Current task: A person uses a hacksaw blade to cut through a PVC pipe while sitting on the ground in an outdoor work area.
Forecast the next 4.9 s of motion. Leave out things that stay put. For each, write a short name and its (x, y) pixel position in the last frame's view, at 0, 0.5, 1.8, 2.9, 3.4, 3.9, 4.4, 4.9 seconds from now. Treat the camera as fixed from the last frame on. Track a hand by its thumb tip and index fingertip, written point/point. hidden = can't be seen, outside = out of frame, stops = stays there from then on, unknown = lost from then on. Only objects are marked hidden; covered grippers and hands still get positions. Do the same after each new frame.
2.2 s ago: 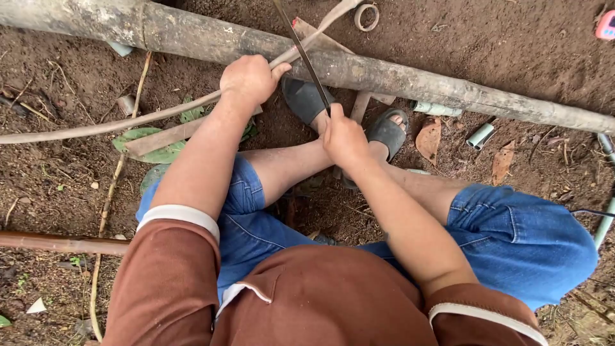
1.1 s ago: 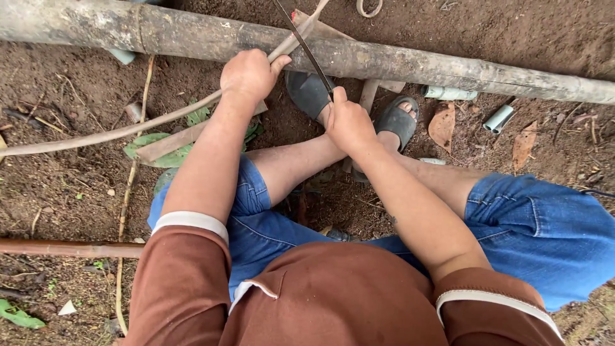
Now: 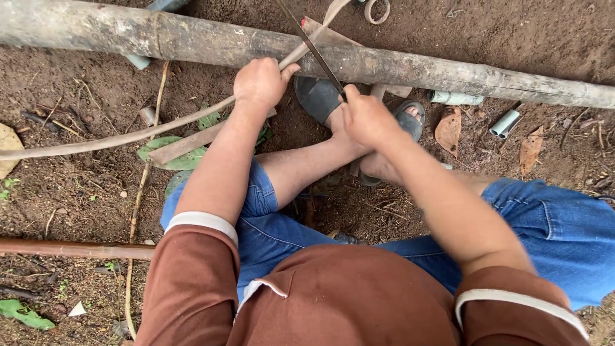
hacksaw blade: (311, 46) (392, 64) (410, 51) (419, 55) (415, 48) (415, 45) (411, 53) (407, 55)
long flattened tan hose: (293, 56) (371, 76) (398, 66) (393, 65) (393, 66) (390, 68) stops
left hand: (298, 68)/(271, 84) (376, 70)/(351, 80) (405, 69)/(375, 86) (402, 60)/(387, 59) (399, 67)/(385, 62) (398, 68)/(383, 65) (390, 69)/(376, 66) (389, 73)/(377, 69)
right hand: (346, 106)/(348, 103) (456, 100)/(456, 97) (438, 112)/(438, 110) (447, 118)/(449, 118) (449, 111)/(446, 109) (445, 107)/(442, 109) (442, 119)/(440, 118) (443, 119)/(434, 123)

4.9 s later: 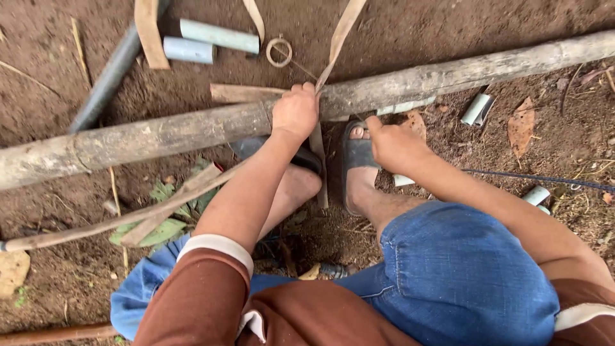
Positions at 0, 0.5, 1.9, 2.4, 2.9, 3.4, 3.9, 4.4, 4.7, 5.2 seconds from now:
hacksaw blade: (319, 82) (321, 85) (328, 90) (326, 93) (327, 93) (329, 96) (330, 90) (332, 88) (331, 86) (345, 78)
long flattened tan hose: (314, 91) (314, 92) (318, 97) (316, 100) (317, 100) (318, 106) (348, 106) stops
left hand: (318, 95)/(305, 97) (316, 96)/(303, 98) (319, 100)/(308, 101) (317, 101)/(305, 102) (319, 101)/(307, 102) (318, 116)/(307, 108) (290, 126)/(301, 113) (295, 125)/(306, 124) (303, 116)/(315, 132) (292, 179)/(280, 154)
right hand: (379, 131)/(376, 134) (377, 136)/(376, 131) (386, 141)/(384, 141) (383, 142)/(382, 140) (386, 142)/(383, 141) (377, 148)/(378, 143) (376, 147)/(374, 136) (364, 146)/(364, 134) (358, 144)/(358, 139) (374, 138)/(372, 135)

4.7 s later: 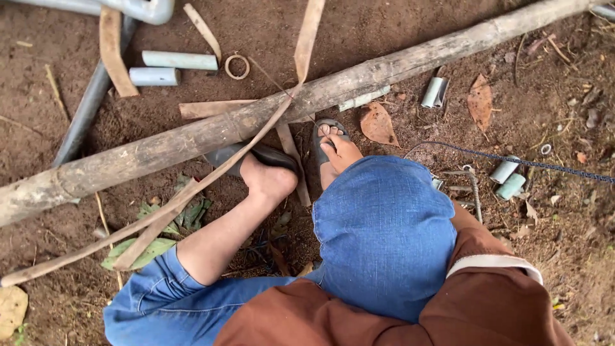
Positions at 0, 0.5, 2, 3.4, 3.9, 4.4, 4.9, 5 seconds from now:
hacksaw blade: (288, 95) (299, 86) (297, 110) (302, 109) (296, 110) (290, 107) (284, 105) (285, 105)
left hand: (249, 122)/(264, 136) (246, 182)/(233, 161) (287, 115)/(280, 133) (287, 116)/(279, 136) (287, 119)/(277, 136) (280, 112)/(274, 138) stops
right hand: (321, 146)/(322, 141) (334, 138)/(334, 136) (344, 142)/(346, 147) (351, 136)/(352, 152) (345, 139)/(346, 157) (344, 133)/(345, 150) stops

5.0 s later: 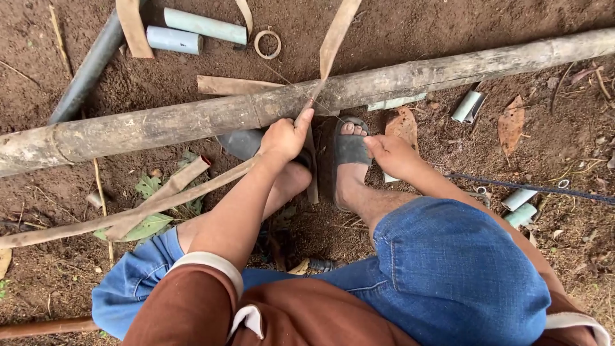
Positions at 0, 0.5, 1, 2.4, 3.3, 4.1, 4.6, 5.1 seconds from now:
hacksaw blade: (314, 101) (313, 104) (313, 91) (336, 95) (293, 70) (317, 61) (312, 61) (306, 68)
long flattened tan hose: (306, 109) (305, 114) (301, 104) (311, 103) (319, 112) stops
left hand: (307, 112)/(296, 134) (311, 118)/(297, 138) (303, 115)/(287, 118) (312, 112)/(297, 130) (345, 151)/(324, 138) (274, 126)/(292, 124) (267, 127)/(291, 122) (400, 211)/(402, 203)
right hand: (372, 138)/(372, 159) (365, 139)/(367, 161) (365, 140)/(366, 148) (394, 132)/(386, 148) (345, 118)/(348, 110) (366, 112)/(374, 113) (361, 113)/(369, 112) (355, 123)/(361, 120)

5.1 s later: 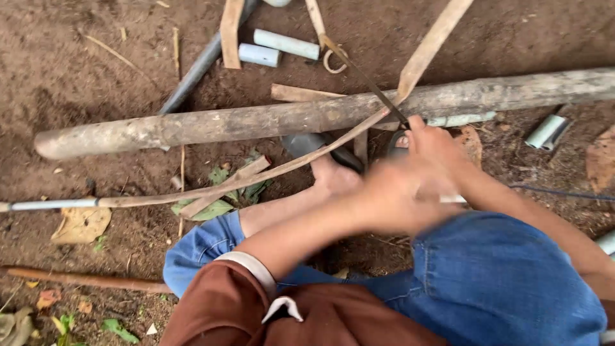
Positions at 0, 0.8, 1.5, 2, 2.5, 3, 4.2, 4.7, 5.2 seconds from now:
hacksaw blade: (367, 82) (369, 68) (370, 90) (386, 113) (387, 115) (381, 119) (416, 132) (479, 77) (532, 72)
long flattened tan hose: (371, 120) (378, 116) (374, 113) (378, 114) (376, 118) (376, 118) (361, 134) (332, 178) (242, 184)
left hand: (447, 218)/(450, 209) (379, 122)/(363, 126) (377, 115)/(363, 139) (378, 118)/(363, 141) (379, 124)/(365, 139) (376, 130)/(364, 146) (331, 165)/(320, 164) (290, 173)/(286, 169) (230, 198)/(229, 193)
right hand: (411, 135)/(417, 133) (413, 131)/(417, 128) (418, 141)/(421, 141) (436, 164)/(436, 162) (445, 167)/(444, 167) (440, 169)/(439, 167) (458, 149)/(455, 143) (480, 79)/(481, 78) (506, 67)/(504, 48)

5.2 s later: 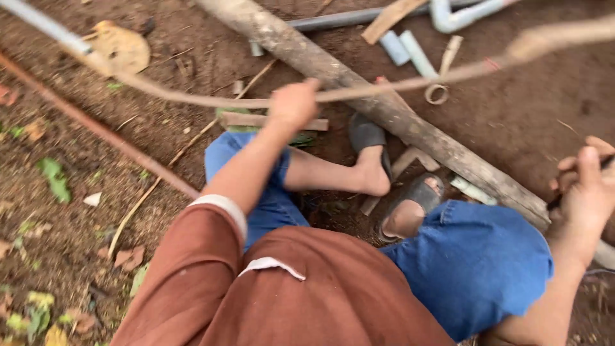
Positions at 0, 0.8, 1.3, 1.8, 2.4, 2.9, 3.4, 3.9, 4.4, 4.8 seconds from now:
hacksaw blade: (601, 165) outside (603, 162) (580, 175) (588, 194) outside outside outside outside (533, 221)
long flattened tan hose: (384, 88) (373, 124) (382, 128) (404, 109) stops
left hand: (307, 102)/(307, 98) (297, 122)/(285, 109) (350, 131)/(345, 122) (298, 120)/(317, 111) (406, 102)/(410, 110) (394, 100)/(404, 104) (427, 121)/(435, 126) (443, 117)/(460, 117) (304, 134)/(305, 130) (226, 164)/(223, 163)
right hand: (592, 152)/(593, 143) outside (580, 231)/(604, 216) (563, 221)/(583, 201) (569, 233)/(577, 212) (592, 263)/(605, 250) outside outside outside (462, 267)/(459, 253)

